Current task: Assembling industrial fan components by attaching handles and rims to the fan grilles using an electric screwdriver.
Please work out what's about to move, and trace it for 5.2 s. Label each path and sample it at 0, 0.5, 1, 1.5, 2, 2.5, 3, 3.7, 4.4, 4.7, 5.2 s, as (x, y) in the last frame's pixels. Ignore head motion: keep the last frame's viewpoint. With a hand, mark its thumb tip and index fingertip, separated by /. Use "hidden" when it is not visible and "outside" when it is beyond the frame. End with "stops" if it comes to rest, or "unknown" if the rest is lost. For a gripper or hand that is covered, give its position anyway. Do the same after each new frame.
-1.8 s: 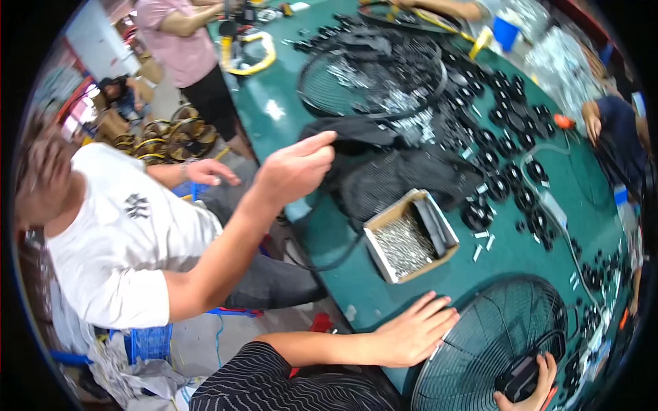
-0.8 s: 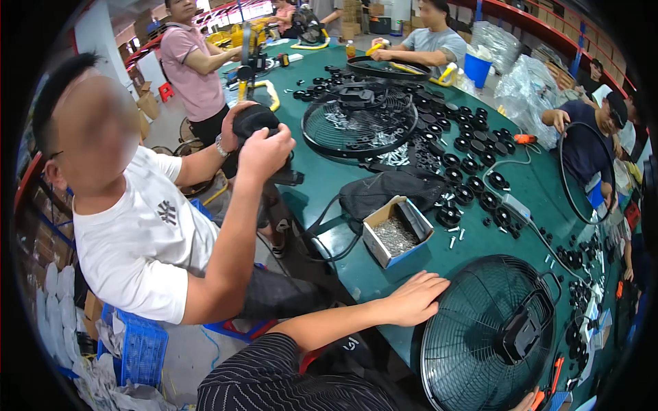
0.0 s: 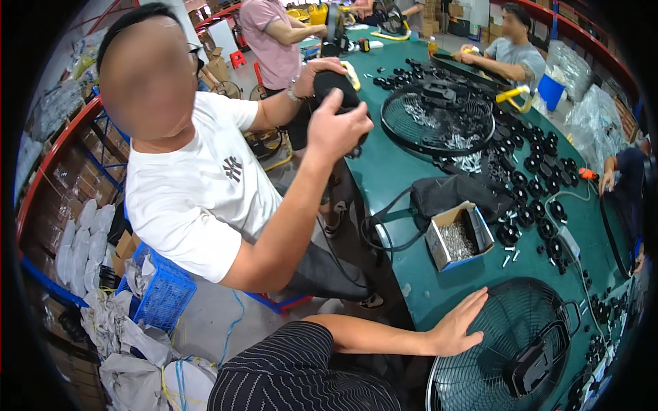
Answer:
black wire fan grille with motor housing and handle: (502, 349) (491, 369) (493, 374) (498, 362) (499, 350) (501, 350) (492, 356) (492, 357) (494, 346) (494, 351) (489, 356)
left hand: (477, 333)/(486, 293) (470, 344)/(482, 297) (471, 346)/(482, 297) (469, 347)/(483, 297) (473, 335)/(484, 295) (476, 321)/(489, 282) (466, 314)/(485, 277) (463, 311)/(484, 275) (469, 316)/(489, 278) (467, 315)/(489, 278) (462, 306)/(482, 270)
right hand: outside/(547, 410) outside outside outside outside outside outside outside outside outside outside

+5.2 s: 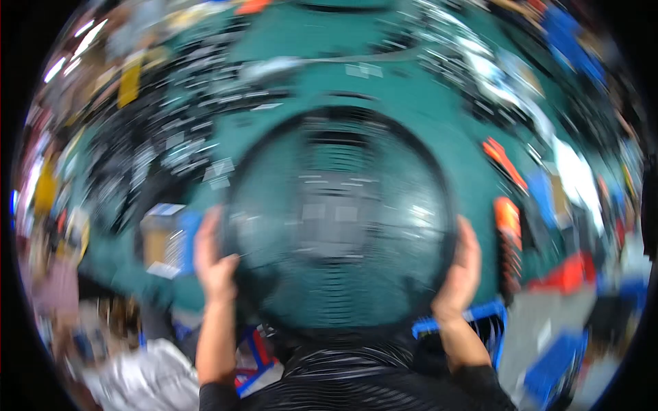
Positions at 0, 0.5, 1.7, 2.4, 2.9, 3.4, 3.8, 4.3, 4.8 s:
black wire fan grille with motor housing and handle: (337, 221) (308, 221) (333, 219) (343, 213) stops
orange and black electric screwdriver: (508, 245) (508, 245) (508, 245) (503, 234) (567, 291) (571, 313) (558, 354) (527, 398) (519, 397)
left hand: (235, 260)/(216, 217) (200, 217)/(199, 181) (187, 216)/(193, 192) (165, 226)/(158, 213) (185, 244)/(180, 234) (182, 244)/(181, 243) (246, 276)/(236, 271) (366, 341)/(364, 332) (364, 344)/(364, 336)
right hand: (455, 273)/(469, 230) (435, 307)/(485, 253) (426, 312)/(468, 244) (492, 249)/(509, 242) (587, 285)/(584, 255) (583, 316)/(595, 270) (551, 361)/(574, 304) (522, 410)/(551, 356) outside/(531, 362)

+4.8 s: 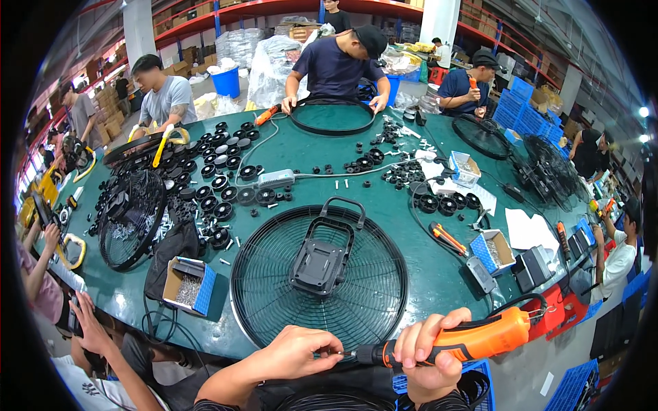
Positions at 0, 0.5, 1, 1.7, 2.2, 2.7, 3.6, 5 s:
black wire fan grille with motor housing and handle: (320, 283) (320, 283) (320, 283) (320, 305) (325, 310) (325, 312) (325, 311) (319, 275)
orange and black electric screwdriver: (450, 342) (462, 348) (484, 291) (455, 283) (444, 278) (436, 276) (435, 282) (492, 290)
small silver screw: (343, 354) (368, 341) (415, 298) hidden hidden hidden hidden (426, 305)
left hand: (338, 359)/(337, 352) (362, 348)/(361, 339) (394, 292)/(413, 295) (389, 303)/(401, 308) (392, 299)/(407, 300) (391, 297)/(406, 299) (392, 302)/(404, 297) (322, 372)/(325, 329)
right hand: (447, 358)/(451, 320) (470, 361)/(484, 316) (496, 292)/(497, 250) (452, 277)/(449, 250) (422, 280)/(426, 250) (416, 292)/(419, 256) (414, 306)/(411, 274) (477, 284)/(481, 273)

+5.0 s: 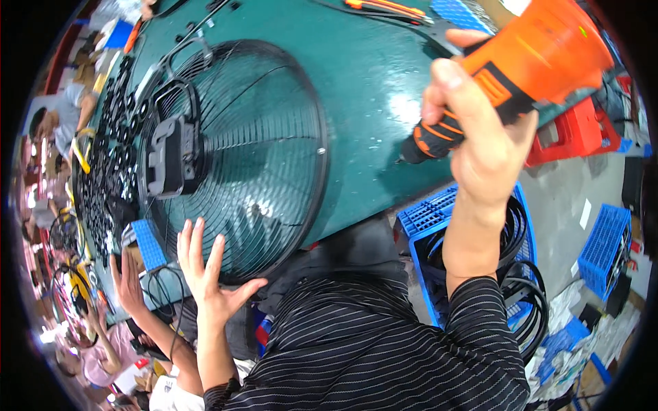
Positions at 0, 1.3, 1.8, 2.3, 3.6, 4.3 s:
orange and black electric screwdriver: (499, 82) (472, 96) (480, 99) (475, 87) (472, 72) (465, 74)
left hand: (264, 280)/(224, 234) (140, 249)/(135, 247) (142, 261)/(134, 252) (142, 252)/(131, 243) (134, 258)/(122, 241) (129, 246)/(120, 243)
right hand: (444, 66)/(453, 39) (402, 92)/(436, 56) (450, 66)/(465, 43) (452, 54)/(459, 38) (449, 41)/(458, 28) (433, 57)/(452, 40)

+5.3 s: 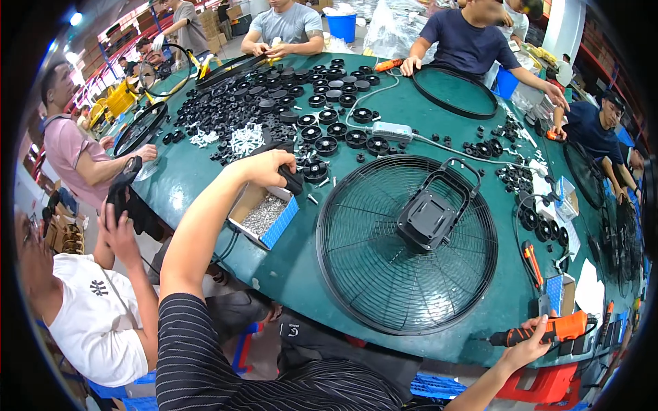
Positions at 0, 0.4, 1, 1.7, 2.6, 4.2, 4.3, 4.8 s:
black wire fan grille with motor housing and handle: (407, 244) (407, 244) (407, 244) (407, 244) (407, 244) (398, 275) stops
orange and black electric screwdriver: (543, 332) (541, 333) (543, 334) (533, 366) (489, 371) (459, 314) (459, 316) (450, 321)
small silver screw: hidden hidden hidden hidden (407, 364) (407, 309) stops
left hand: (277, 184)/(289, 173) (276, 180)/(282, 164) (267, 224)/(265, 219) (363, 351)/(370, 350) (400, 361)/(409, 363) (387, 335)/(396, 300) stops
right hand: (547, 317)/(554, 309) (546, 319)/(553, 312) (544, 317)/(545, 323) (544, 373)/(560, 341) (515, 385)/(535, 350) (454, 340)/(471, 291) (451, 342)/(471, 296) (435, 352)/(451, 308)

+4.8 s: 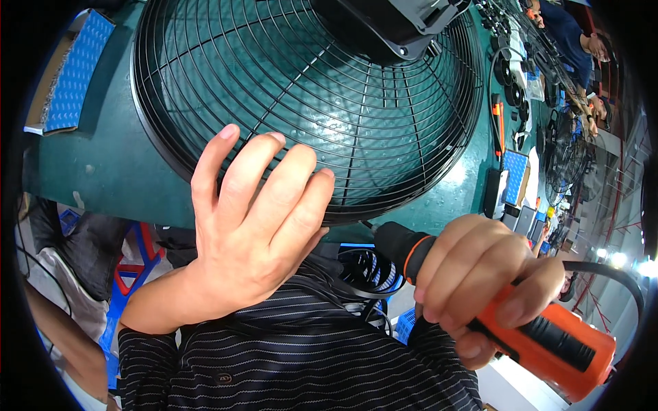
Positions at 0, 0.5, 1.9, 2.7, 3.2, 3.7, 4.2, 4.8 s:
black wire fan grille with motor housing and handle: (306, 101) (331, 65) (347, 102) stops
orange and black electric screwdriver: (499, 306) (536, 286) (504, 254) (498, 283) (491, 310) (458, 362) (457, 355) (443, 349)
small silver screw: hidden hidden hidden hidden (151, 206) (289, 302) (299, 302) (311, 263)
left hand: (303, 228)/(325, 177) (229, 215)/(264, 121) (71, 72)/(74, 68) (61, 69)/(65, 62) (149, 216)/(136, 200) (286, 306)/(278, 303) (288, 305)/(286, 299) (308, 255)/(266, 244)
right hand: (447, 349)/(531, 309) (542, 314)/(581, 269) (513, 240)/(527, 235) (547, 302)/(542, 293) (545, 348)/(545, 320) (490, 393)/(527, 339) (455, 396)/(497, 348) (412, 397)/(491, 372)

